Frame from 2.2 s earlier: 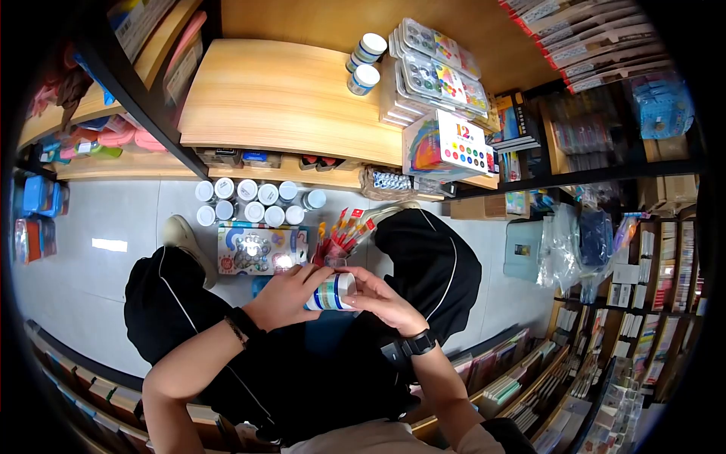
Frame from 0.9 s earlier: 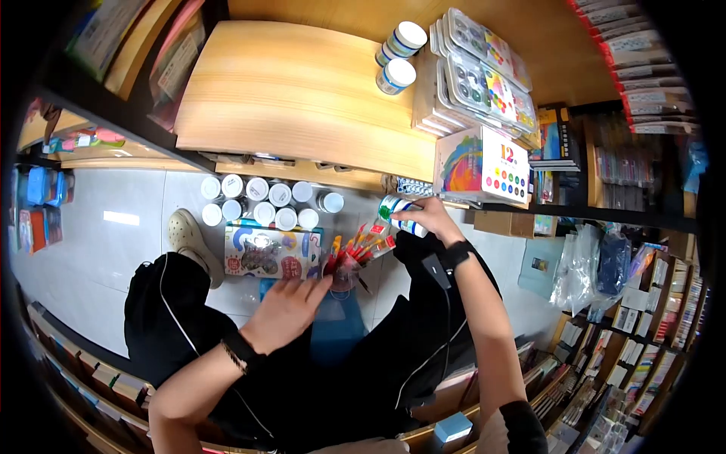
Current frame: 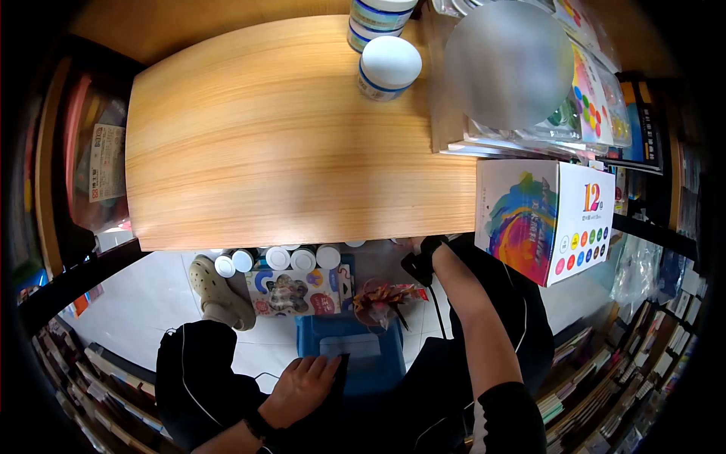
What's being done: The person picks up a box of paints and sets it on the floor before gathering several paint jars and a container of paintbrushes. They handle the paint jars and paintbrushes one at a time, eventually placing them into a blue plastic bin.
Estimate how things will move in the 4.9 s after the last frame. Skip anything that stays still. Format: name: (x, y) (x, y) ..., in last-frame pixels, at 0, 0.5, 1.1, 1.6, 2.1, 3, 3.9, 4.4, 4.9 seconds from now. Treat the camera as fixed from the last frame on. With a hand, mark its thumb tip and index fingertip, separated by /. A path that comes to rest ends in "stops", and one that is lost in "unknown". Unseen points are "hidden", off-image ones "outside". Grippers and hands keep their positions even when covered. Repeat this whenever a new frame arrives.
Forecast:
long red paintbrush in clear sleeve: (400, 295) (400, 295) (400, 295) (400, 295) (401, 300) (469, 394) outside (131, 396) (110, 379)
left hand: (330, 382)/(335, 359) (323, 380)/(324, 367) (313, 378)/(312, 365) (254, 404)/(239, 389) outside outside outside outside (163, 445)/(156, 434)
right hand: (387, 230)/(393, 217) (406, 217)/(407, 228) (410, 297)/(411, 284) (436, 334)/(446, 314) (424, 319)/(442, 288) (549, 409)/(535, 395) outside unknown

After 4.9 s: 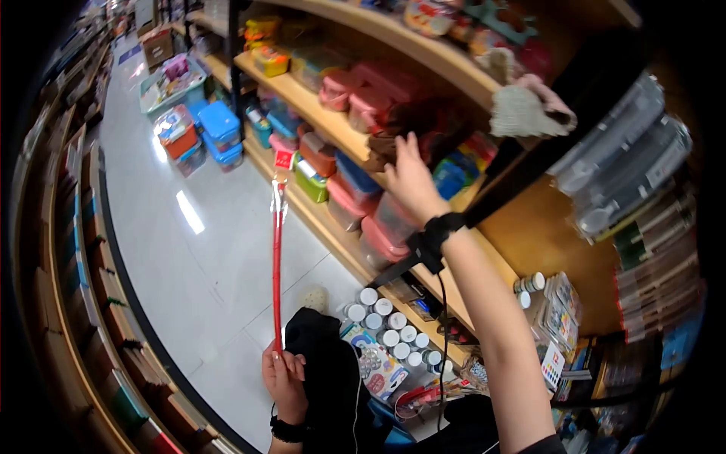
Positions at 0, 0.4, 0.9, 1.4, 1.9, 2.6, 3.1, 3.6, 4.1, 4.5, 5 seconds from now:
long red paintbrush in clear sleeve: (277, 255) (296, 259) (536, 381) (511, 431) (466, 433) (463, 427) (497, 420) (436, 415) (385, 385) (381, 384) (394, 382)
brown cleaning cloth: (391, 138) (384, 173) (492, 399) (520, 403) (535, 408) (535, 409) (481, 430) (456, 418) (437, 408) (439, 413) (441, 419)
clear packet of blue and pink brushes: hidden hidden hidden hidden hidden hidden hidden hidden hidden (422, 401) (441, 407)
left hand: (274, 351)/(283, 338) (285, 351)/(295, 339) (457, 435)/(473, 423) outside outside outside (438, 436)/(440, 430) (428, 421)/(435, 410) (410, 395)/(405, 396) (406, 392)/(402, 394) (413, 394)/(408, 397)
right hand: (391, 168)/(402, 139) (397, 192)/(399, 179) (518, 403)/(526, 383) (548, 408)/(550, 401) (557, 412)/(556, 403) (546, 413)/(547, 410) (507, 421)/(500, 418) (446, 417)/(445, 412) (438, 412)/(445, 403) (425, 407)/(428, 404) (449, 409)/(447, 406)

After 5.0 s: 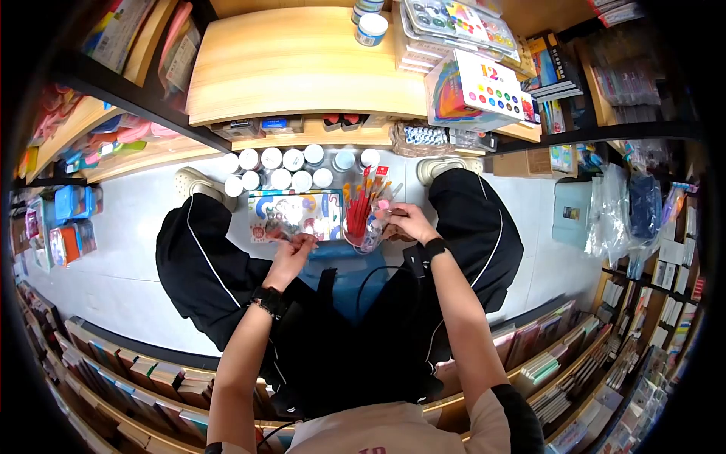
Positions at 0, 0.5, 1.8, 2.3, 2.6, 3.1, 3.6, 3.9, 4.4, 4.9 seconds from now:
long red paintbrush in clear sleeve: (285, 238) (302, 215) (289, 230) (293, 230) (292, 231) (300, 236) (300, 233) (289, 227) (292, 230) (296, 233)
brown cleaning cloth: (397, 230) (429, 217) (338, 196) (308, 212) (322, 196) (343, 183) (371, 176) (402, 189) (330, 221) (411, 228)
clear packet of blue and pink brushes: (377, 221) (395, 198) (318, 232) (326, 198) (329, 209) (341, 221) (350, 222) (332, 210) (338, 204) (358, 210)
left hand: (310, 239)/(314, 243) (337, 231)/(353, 221) (304, 242)/(311, 225) (311, 243)/(318, 227) (313, 247)/(319, 227) (318, 253)/(328, 236) (318, 256)/(327, 239) (312, 245)/(317, 228) (313, 245)/(318, 230) (314, 250)/(321, 236)
right hand: (389, 218)/(386, 214) (441, 193)/(437, 186) (326, 227)/(335, 217) (313, 226)/(329, 190) (318, 208)/(358, 179) (354, 175)/(370, 167) (393, 170)/(394, 168) (414, 189)/(414, 180) (338, 228)/(338, 216) (427, 200)/(413, 206)

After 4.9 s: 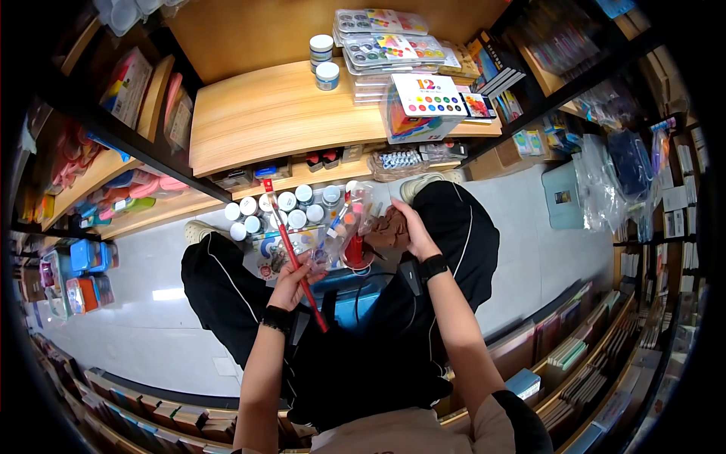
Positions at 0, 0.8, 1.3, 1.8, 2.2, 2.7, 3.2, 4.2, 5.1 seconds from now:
long red paintbrush in clear sleeve: (290, 252) (282, 246) (275, 256) (350, 227) hidden hidden hidden hidden hidden
brown cleaning cloth: (387, 232) (407, 231) (389, 238) (375, 243) (374, 253) (361, 251) (353, 244) (367, 228) (392, 222)
clear packet of blue and pink brushes: (339, 225) (370, 229) (358, 245) (362, 247) (354, 245) (343, 238) (338, 251) (343, 250) hidden
bunch of red paintbrushes with yellow bristles: hidden hidden (355, 225) (355, 225) (355, 225) (355, 225) (356, 224) (356, 223) (364, 206)
left hand: (307, 264)/(312, 252) (295, 240)/(301, 235) (300, 246)/(301, 239) (343, 254)/(342, 250) (349, 258)/(346, 252) (348, 242)/(340, 236) (340, 252)/(337, 249) (339, 262)/(335, 260) (346, 252)/(356, 251)
right hand: (395, 204)/(385, 213) (393, 214)/(390, 214) (362, 244)/(362, 239) (374, 243)/(373, 239) (361, 242)/(364, 237) (349, 236)/(363, 228) (354, 229)/(361, 226) (365, 218)/(373, 219) (404, 196)/(404, 184)

